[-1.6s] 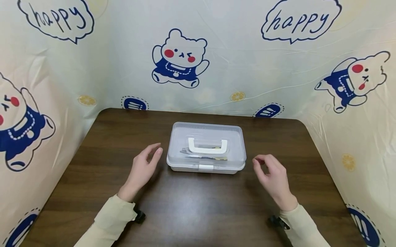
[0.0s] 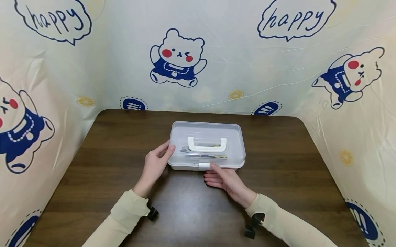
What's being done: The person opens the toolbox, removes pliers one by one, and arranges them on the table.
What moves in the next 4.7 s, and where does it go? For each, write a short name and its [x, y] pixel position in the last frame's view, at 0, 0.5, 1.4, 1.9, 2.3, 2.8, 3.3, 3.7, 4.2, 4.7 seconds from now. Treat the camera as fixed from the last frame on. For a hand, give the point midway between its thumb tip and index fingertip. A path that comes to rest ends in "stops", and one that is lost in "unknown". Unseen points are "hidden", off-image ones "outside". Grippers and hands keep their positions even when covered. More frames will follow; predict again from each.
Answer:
left hand: [167, 144] [167, 144] [167, 144] [166, 143] [166, 144] [166, 145] [167, 155] [166, 156] [165, 155] [164, 147]
right hand: [203, 169] [202, 171] [207, 184] [204, 181] [202, 179] [215, 181] [238, 174] [236, 160] [235, 158] [238, 151]

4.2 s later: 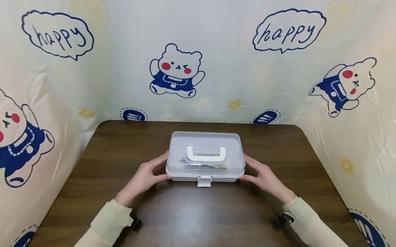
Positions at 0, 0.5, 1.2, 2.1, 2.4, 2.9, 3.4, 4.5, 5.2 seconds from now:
white plastic toolbox with clear lid: [205, 156] [205, 154] [206, 154] [207, 150] [206, 150] [207, 148] [206, 149] stops
left hand: [164, 165] [164, 156] [163, 139] [164, 122] [165, 126] [166, 130] [167, 133] [167, 139] [167, 140]
right hand: [235, 167] [238, 160] [240, 143] [241, 126] [240, 127] [236, 130] [233, 131] [232, 134] [230, 136]

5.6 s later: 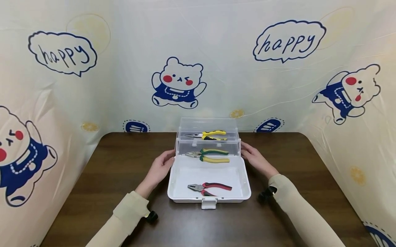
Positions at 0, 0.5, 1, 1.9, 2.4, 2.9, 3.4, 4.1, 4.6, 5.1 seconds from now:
yellow and black needle-nose pliers: [206, 136] [206, 136] [206, 136] [206, 136] [206, 136] [208, 136] [208, 135] [209, 130] [227, 133] [248, 138]
left hand: [169, 154] [166, 168] [166, 174] stops
right hand: [234, 145] [237, 148] [240, 140] [209, 132] [202, 135] [202, 136] [201, 135] [203, 130] [221, 133] [242, 137]

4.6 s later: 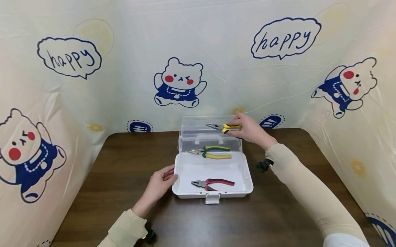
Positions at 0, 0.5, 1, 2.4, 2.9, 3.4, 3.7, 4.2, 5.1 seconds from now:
yellow and black needle-nose pliers: [227, 128] [247, 132] [269, 139] [295, 154] [295, 155] [294, 155] [298, 157] stops
right hand: [222, 130] [243, 134] [265, 140] [294, 157] [293, 157] [294, 154] [281, 149] [261, 146] [233, 143]

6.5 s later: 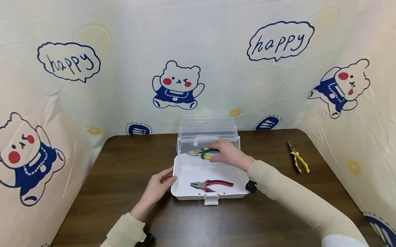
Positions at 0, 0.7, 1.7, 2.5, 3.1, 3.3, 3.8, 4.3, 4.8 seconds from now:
green and yellow combination pliers: [206, 154] [206, 155] [225, 151] [258, 153] [274, 152] [276, 151] [273, 152] stops
right hand: [203, 155] [201, 155] [221, 152] [254, 155] [270, 153] [271, 153] [268, 158] [269, 161] [269, 155]

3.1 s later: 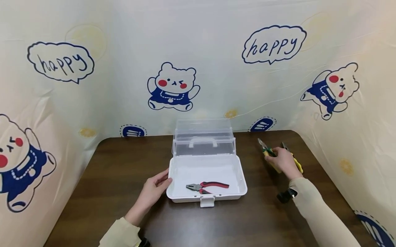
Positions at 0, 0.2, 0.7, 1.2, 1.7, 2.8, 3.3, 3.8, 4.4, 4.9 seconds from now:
right hand: [265, 154] [266, 154] [263, 159] [264, 162] [264, 156] [230, 165] [218, 173] [206, 179] [201, 187] [201, 189]

